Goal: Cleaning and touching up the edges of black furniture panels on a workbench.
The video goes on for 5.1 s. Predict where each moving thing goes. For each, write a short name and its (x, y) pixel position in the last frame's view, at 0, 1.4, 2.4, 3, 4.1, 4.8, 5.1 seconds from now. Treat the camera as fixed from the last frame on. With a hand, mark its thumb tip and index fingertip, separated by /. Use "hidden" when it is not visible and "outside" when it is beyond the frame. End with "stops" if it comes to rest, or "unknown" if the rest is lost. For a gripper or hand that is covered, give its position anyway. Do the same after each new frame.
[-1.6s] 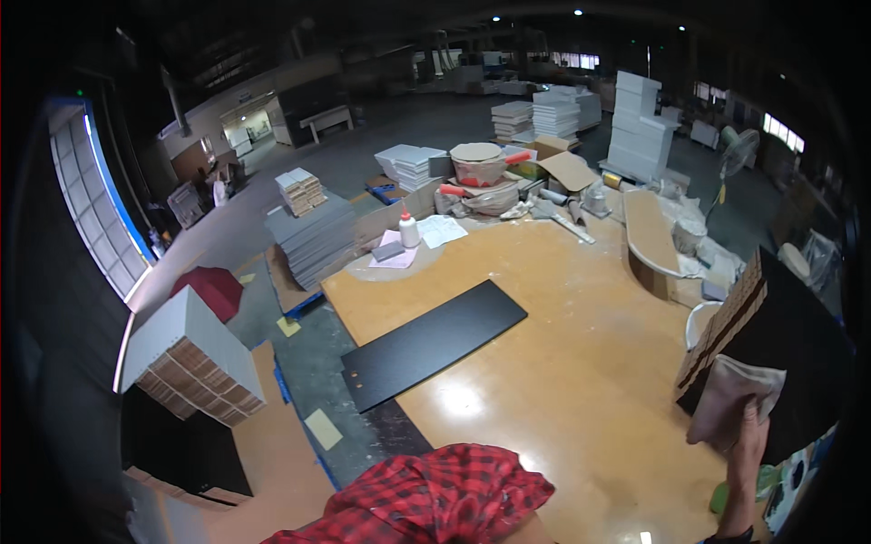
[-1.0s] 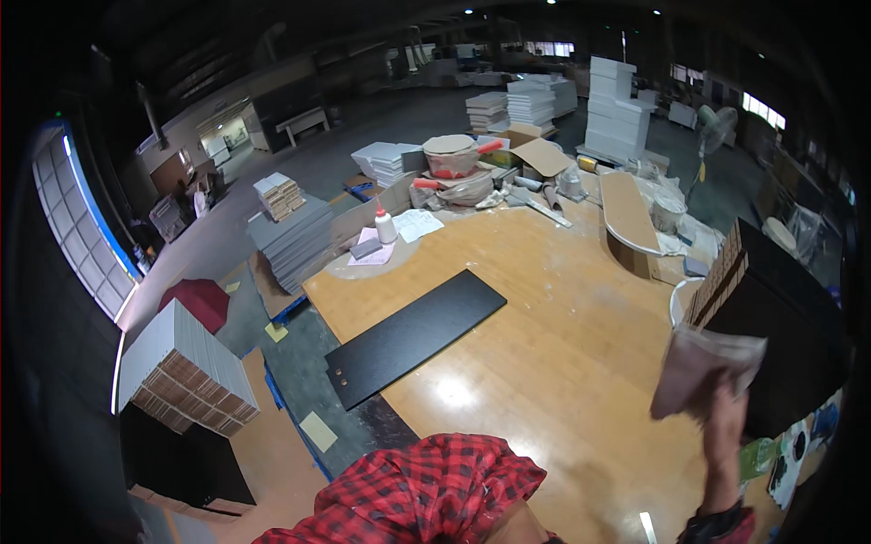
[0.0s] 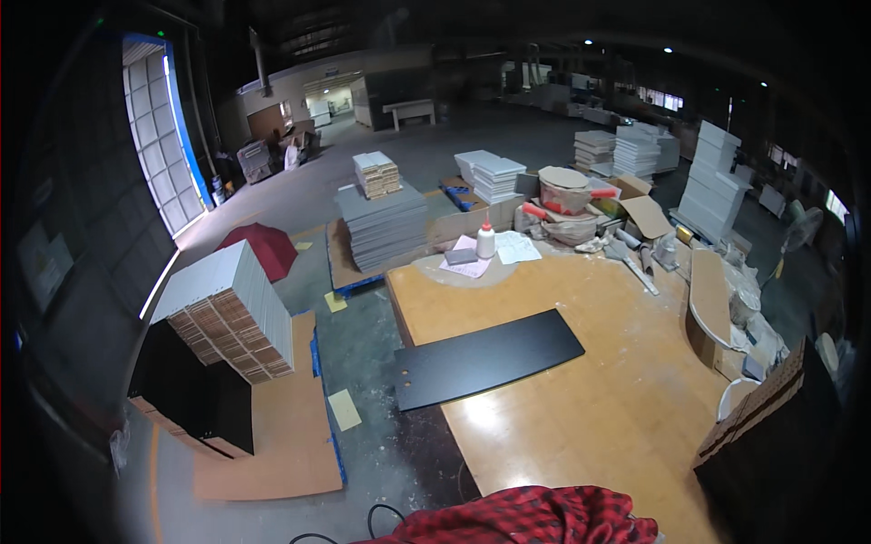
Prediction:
stained white wiping cloth: hidden outside outside outside (625, 503) (469, 483) (609, 533)
black notched furniture panel: (821, 388) (821, 388) (819, 417) (710, 464) (545, 506) (567, 511) (564, 506)
left hand: outside (788, 418)/(810, 366) (804, 390)/(802, 399) (558, 421)/(585, 418) (446, 512)/(453, 514) (459, 523)/(476, 515) (475, 489)/(491, 504)
right hand: (637, 527)/(629, 524) outside outside/(634, 535) outside (600, 504)/(615, 487) (462, 502)/(467, 474) (573, 543)/(593, 522)

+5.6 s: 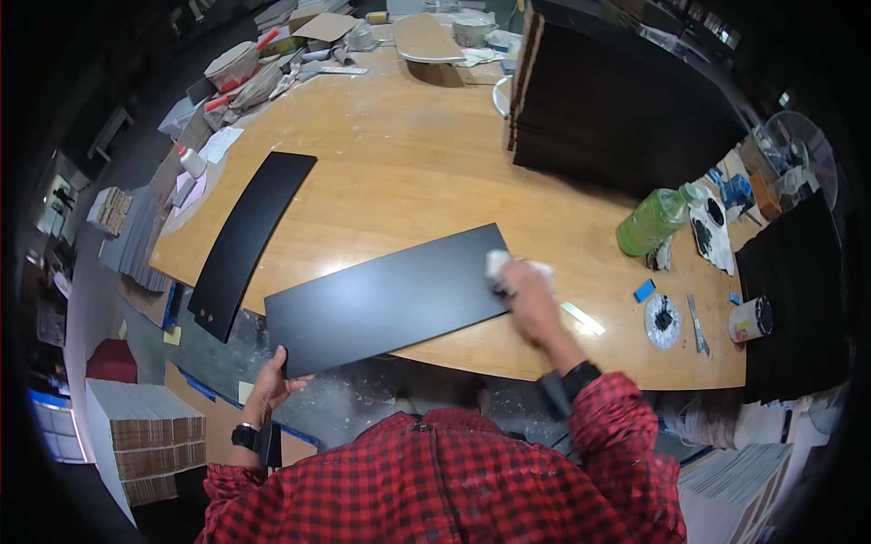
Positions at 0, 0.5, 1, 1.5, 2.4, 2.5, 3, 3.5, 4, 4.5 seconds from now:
stained white wiping cloth: (514, 272) (593, 249) stops
black notched furniture panel: (391, 299) (415, 312) (427, 302) (428, 302) (464, 306) (462, 304) (472, 307) (486, 312) stops
putty knife with paint-stained handle: (697, 325) (697, 325) (687, 316) (680, 319) (714, 368) (719, 364) (745, 313) (665, 325) (660, 318) (660, 320)
left hand: (278, 342)/(301, 351) (298, 267)/(277, 258) (513, 311)/(499, 267) (502, 304)/(495, 270) (533, 361)/(543, 333) (526, 360)/(536, 332) (510, 357)/(521, 335) (613, 373)/(629, 349) (633, 363)/(640, 335) (635, 362)/(642, 335)
right hand: (509, 291)/(506, 273) (630, 303)/(634, 286) (689, 327)/(694, 312) (683, 324)/(678, 320) (713, 376)/(721, 361) (719, 372)/(726, 358) (744, 321)/(745, 309) (668, 332)/(665, 320) stops

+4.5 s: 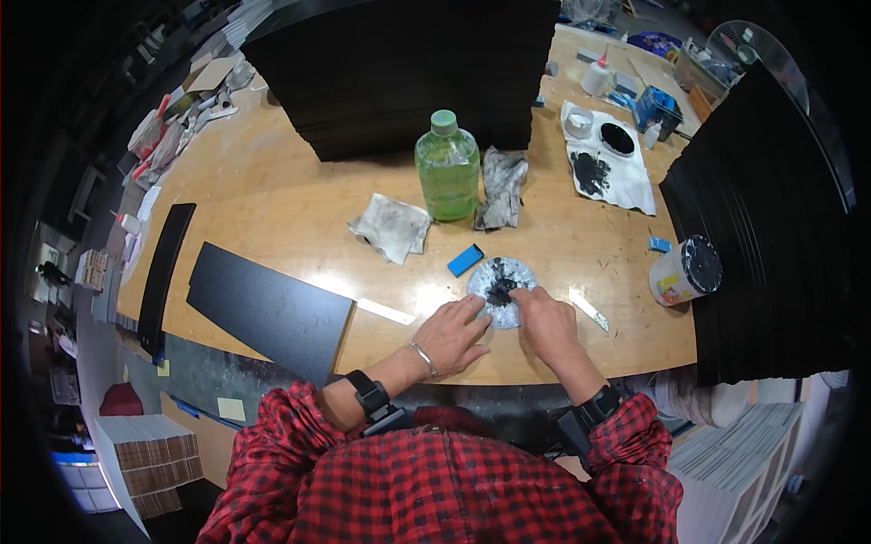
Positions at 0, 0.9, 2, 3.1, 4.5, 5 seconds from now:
black notched furniture panel: (268, 311) (268, 311) (242, 313) (224, 322) (241, 339) (245, 345)
putty knife with paint-stained handle: (513, 294) (512, 312) (457, 362) hidden (342, 415) (336, 414)
left hand: (484, 350)/(488, 316) (482, 350)/(488, 316) (343, 291)/(334, 272) (342, 321)/(338, 290) (322, 338)/(322, 319) (321, 337)/(319, 310)
right hand: (528, 310)/(518, 294) (522, 319)/(514, 308) (470, 364)/(463, 344) (415, 314)/(424, 306) (356, 426)/(361, 402) (351, 428)/(353, 404)

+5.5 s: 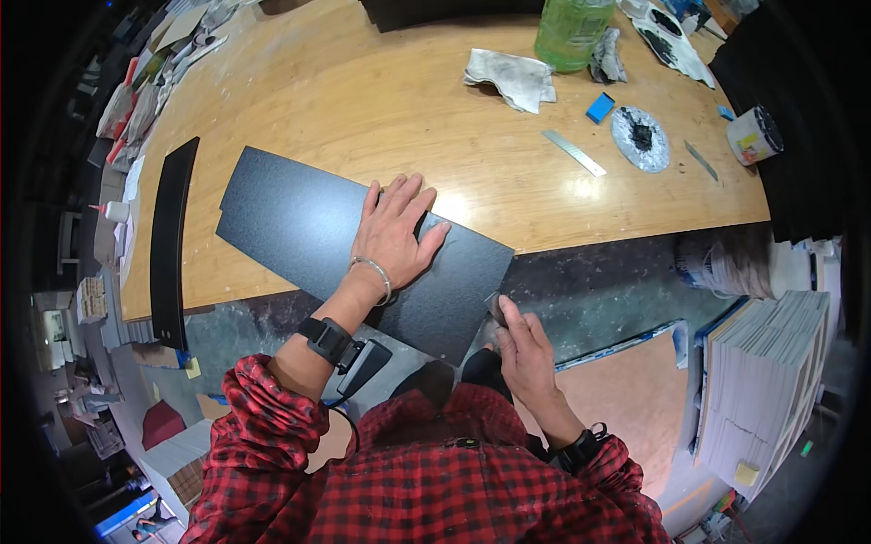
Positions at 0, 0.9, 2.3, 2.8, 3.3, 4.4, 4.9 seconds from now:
black notched furniture panel: (357, 248) (356, 248) (359, 247) (360, 246) hidden (383, 221) (380, 173)
putty knife with paint-stained handle: (499, 313) (524, 304) (512, 296) (508, 300) (468, 300) (547, 296) (588, 242)
right hand: (501, 334)/(503, 298) (526, 325)/(529, 289) (521, 306)/(518, 281) (525, 326)/(509, 293) (505, 308)/(470, 281) (512, 303)/(533, 301) (573, 232)/(569, 228)

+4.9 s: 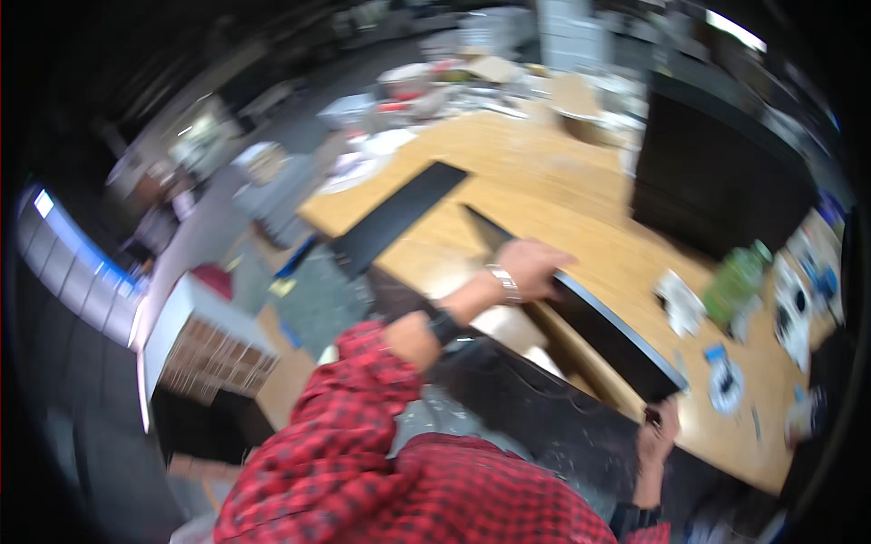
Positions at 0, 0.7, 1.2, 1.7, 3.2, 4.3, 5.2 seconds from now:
stained white wiping cloth: (679, 302) (679, 302) (679, 302) (665, 289) (517, 364) (627, 339) (690, 325)
black notched furniture panel: (578, 310) (544, 317) (556, 325) (546, 335) (554, 340) (507, 325) (500, 329)
putty knife with paint-stained handle: (655, 418) (688, 405) (705, 393) hidden (708, 413) stops
left hand: (553, 298)/(565, 263) (507, 352)/(507, 320) (456, 309)/(441, 287) (454, 333)/(447, 325) (433, 324)/(439, 319) (437, 326)/(443, 327) (472, 347)/(480, 361)
right hand: (647, 416)/(647, 410) (686, 411)/(687, 398) (702, 391)/(717, 369) (667, 301)/(683, 282) (504, 381)/(511, 352) (612, 332)/(620, 317) (600, 333)/(604, 320)

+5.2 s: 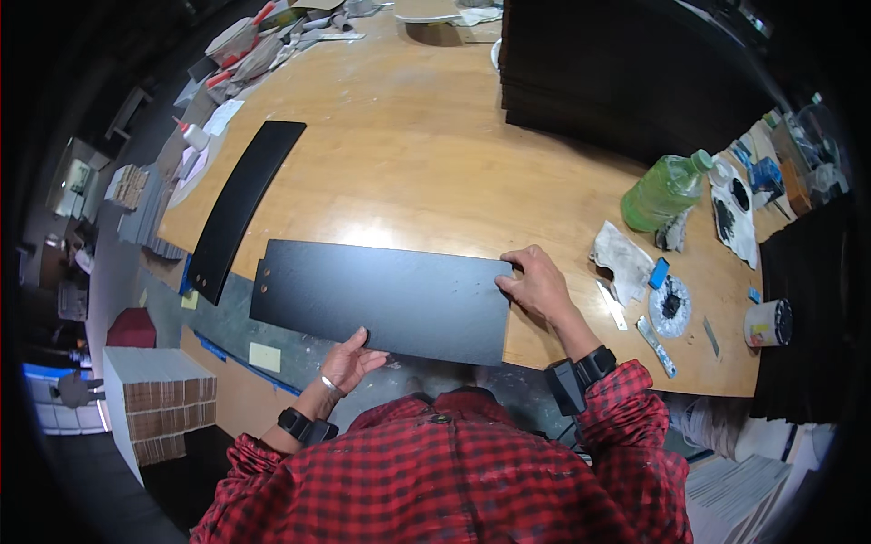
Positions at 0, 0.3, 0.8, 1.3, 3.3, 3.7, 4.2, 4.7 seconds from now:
thin flat steel blade: (611, 305) (611, 305) (611, 305) hidden (589, 317) (582, 331) (587, 332) (525, 302)
right hand: (504, 276)/(508, 257) (505, 275)/(507, 264) (503, 276)/(508, 262) (523, 259)/(514, 247) (604, 320)/(601, 307) (600, 333)/(594, 324) (599, 341)/(597, 326) (543, 303)/(537, 295)

